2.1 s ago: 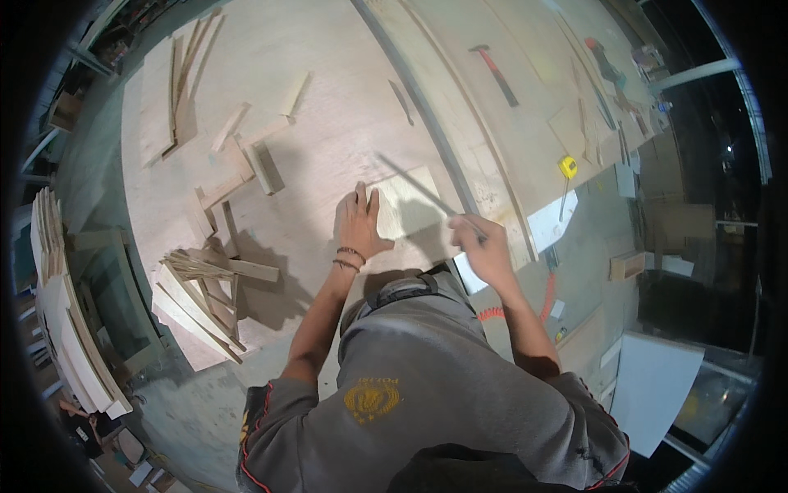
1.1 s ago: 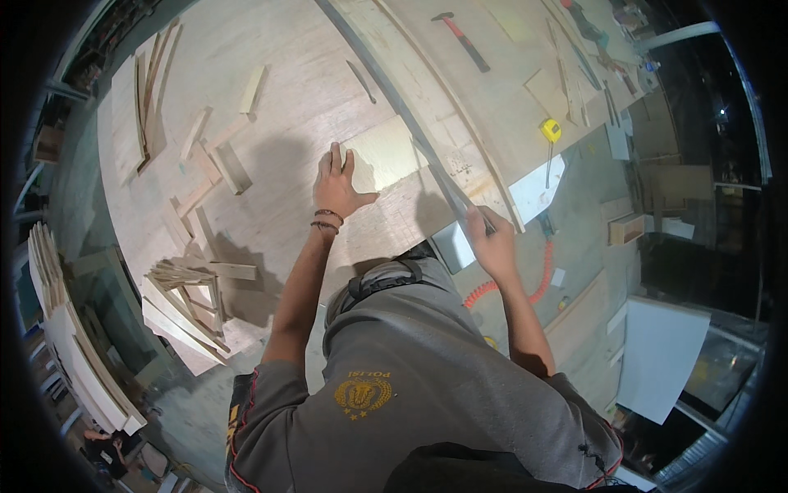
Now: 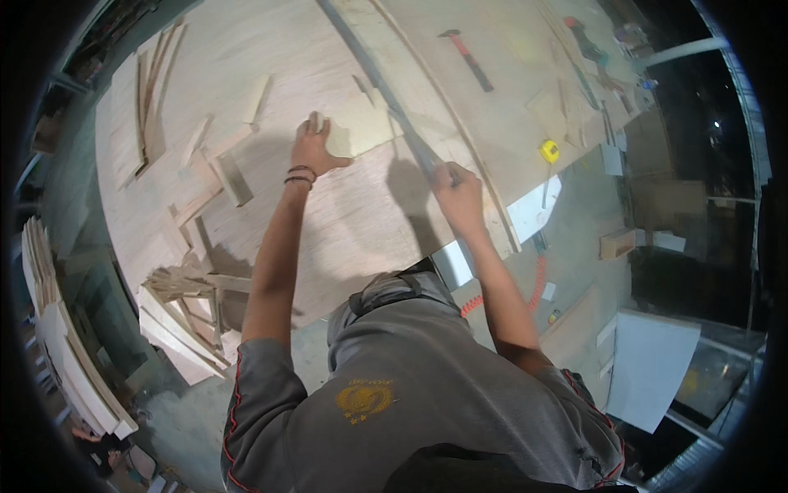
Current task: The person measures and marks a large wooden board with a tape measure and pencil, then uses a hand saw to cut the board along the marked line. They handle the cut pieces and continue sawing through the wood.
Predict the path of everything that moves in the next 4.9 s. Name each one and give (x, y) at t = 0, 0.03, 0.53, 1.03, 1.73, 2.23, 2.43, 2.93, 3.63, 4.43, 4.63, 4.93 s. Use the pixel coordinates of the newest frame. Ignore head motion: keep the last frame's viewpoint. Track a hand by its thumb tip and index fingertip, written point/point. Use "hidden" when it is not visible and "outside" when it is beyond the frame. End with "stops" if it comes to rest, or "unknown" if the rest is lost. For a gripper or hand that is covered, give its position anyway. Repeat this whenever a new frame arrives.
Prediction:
pale wooden board: (357, 126) (356, 123) (345, 108) (333, 103) (359, 210) (360, 217) (384, 197) (395, 181) (378, 150) (367, 126) (363, 123) (358, 116)
long pointed metal blade: (416, 142) (414, 140) (405, 122) (382, 92) (314, 64) (286, 163) (379, 195) (461, 218) (446, 183) (428, 153) (423, 145) (418, 138)
short pale wood strip: hidden hidden (373, 95) (354, 71) (290, 62) (245, 109) stops
left hand: (346, 164)/(323, 119) (345, 163)/(323, 119) (336, 146)/(315, 103) (323, 141)/(303, 99) (360, 250)/(332, 207) (363, 247)/(335, 204) (381, 235)/(355, 190) (393, 219)/(366, 175) (373, 189)/(350, 144) (360, 165)/(339, 122) (356, 160)/(335, 117) (353, 152)/(331, 111)
right hand: (437, 164)/(438, 173) (436, 162)/(437, 172) (422, 138)/(424, 149) (396, 105)/(400, 115) (327, 70)/(336, 79) (311, 169)/(325, 180) (416, 216)/(418, 229) (481, 243)/(478, 253) (466, 207)/(463, 215) (449, 173)/(447, 186) (443, 167)/(442, 179) (436, 157)/(438, 169)

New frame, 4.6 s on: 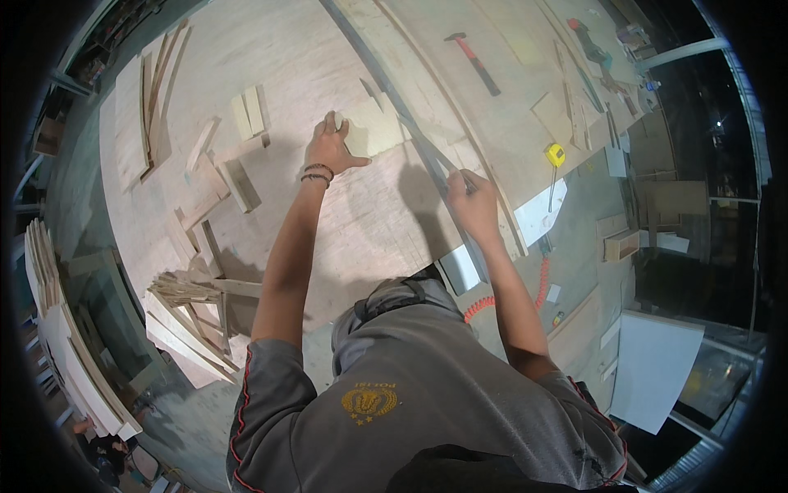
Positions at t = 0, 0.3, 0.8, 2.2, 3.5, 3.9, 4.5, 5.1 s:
pale wooden board: (372, 127) (367, 120) (356, 108) (359, 203) (405, 173) (395, 156) (384, 137) (373, 118)
long pointed metal blade: (433, 150) (429, 143) (417, 125) (303, 131) (470, 214) (458, 194) (444, 168) (431, 144)
short pale wood strip: hidden hidden (382, 97) (261, 99) stops
left hand: (365, 164)/(344, 121) (362, 156)/(340, 114) (354, 141)/(332, 101) (361, 240)/(332, 199) (399, 214)/(383, 171) (389, 196)/(375, 152) (377, 175)/(363, 133) (366, 154)/(351, 114)
right hand: (453, 172)/(453, 184) (447, 162)/(448, 174) (437, 143)/(439, 154) (326, 140)/(339, 155) (491, 238)/(488, 248) (479, 219)/(476, 227) (465, 194)/(464, 199) (450, 167)/(449, 174)

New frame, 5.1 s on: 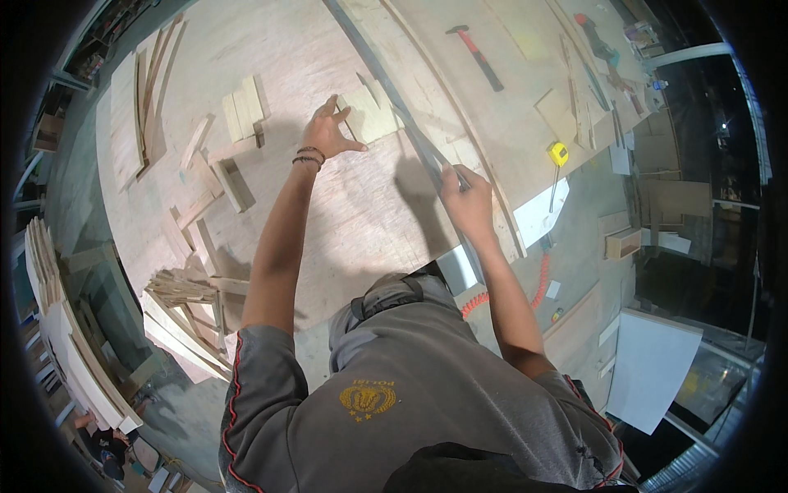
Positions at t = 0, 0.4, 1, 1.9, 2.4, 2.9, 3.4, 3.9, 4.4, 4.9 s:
pale wooden board: (369, 113) (358, 102) (330, 127) (385, 202) (410, 172) stops
long pointed metal blade: (427, 143) (416, 124) (374, 66) (342, 164) (473, 230) (471, 228) (470, 226) (470, 225) (489, 197) (465, 211)
short pale wood strip: hidden (376, 91) (347, 47) (277, 74) stops
left hand: (362, 151)/(347, 109) (353, 134)/(338, 92) (331, 164)/(312, 122) (383, 234)/(369, 191) (411, 209)/(397, 183) (408, 210)/(396, 182) (405, 205)/(392, 182) (400, 192)/(391, 183) (402, 200)/(396, 194) (403, 192)/(397, 191)
right hand: (446, 168)/(446, 174) (436, 148)/(437, 154) (391, 75)/(397, 85) (383, 186)/(387, 198) (490, 251)/(483, 261) (490, 251)/(483, 261) (489, 250)/(482, 258) (492, 248)/(486, 259) (518, 240)/(504, 246) (493, 236)/(484, 245)

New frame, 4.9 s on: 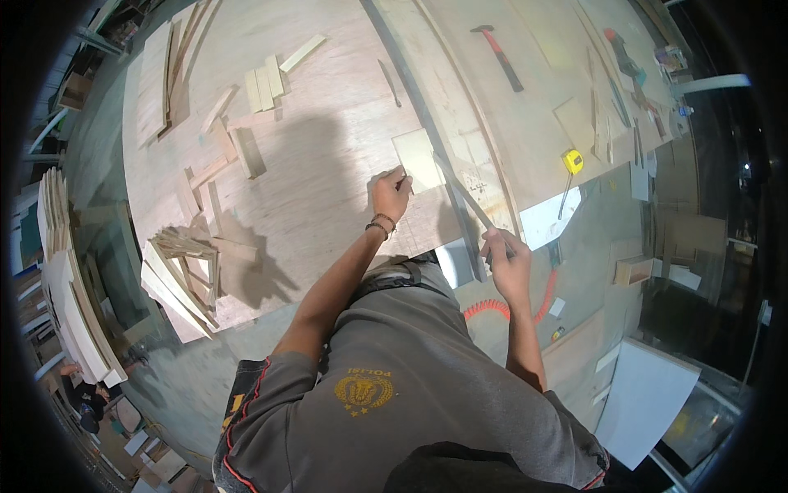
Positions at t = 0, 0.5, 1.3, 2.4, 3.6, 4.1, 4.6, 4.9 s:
pale wooden board: (419, 160) (411, 143) (399, 119) (386, 92) (368, 66) (356, 58) (313, 104) (302, 166)
long pointed metal blade: (468, 201) (456, 178) (444, 149) (428, 116) (414, 79) (396, 37) (354, 30) (319, 48)
short pale wood strip: hidden hidden hidden (402, 87) (387, 59) (371, 30) (336, 29) (305, 47)
left hand: (411, 179)/(406, 178) (399, 158)/(395, 155) (389, 131)/(384, 128) (386, 122)/(380, 104) (361, 91)/(356, 94) (359, 83)/(348, 73) (317, 133)/(303, 120) (317, 194)/(291, 176)
right hand: (492, 229)/(484, 239) (478, 211)/(477, 217) (463, 176)/(461, 185) (444, 133)/(445, 147) (428, 90)/(431, 102) (407, 43)/(412, 56) (365, 35)/(373, 47) (328, 57)/(340, 67)

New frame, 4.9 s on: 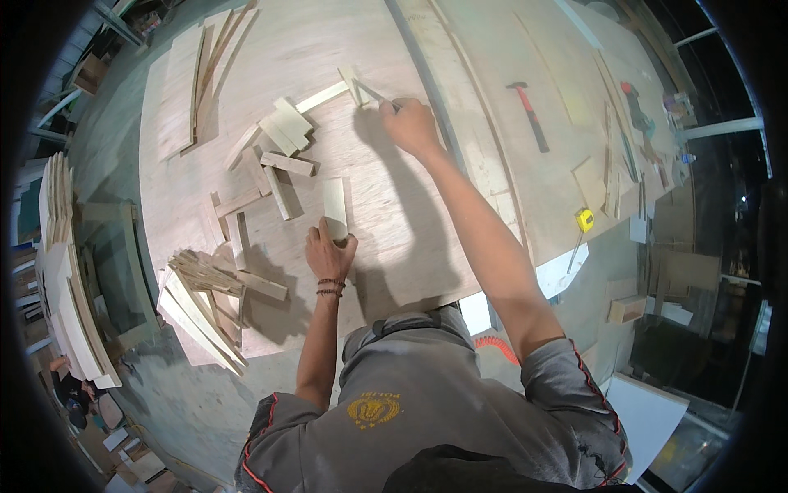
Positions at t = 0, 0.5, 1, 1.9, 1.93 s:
pale wooden board: (335, 207) (351, 216) (452, 216) (448, 198) (447, 196)
long pointed metal blade: (372, 94) (376, 193) (505, 286) (490, 253) (489, 250)
short pale wood strip: (351, 85) (298, 132) stops
left hand: (348, 237)/(324, 217) (369, 244)/(338, 218) (453, 247)/(440, 221) (443, 228)/(444, 210) (442, 226)/(441, 207)
right hand: (382, 107)/(389, 116) (412, 215)/(415, 232) (520, 313)/(506, 318) (504, 284)/(501, 288) (503, 281)/(500, 285)

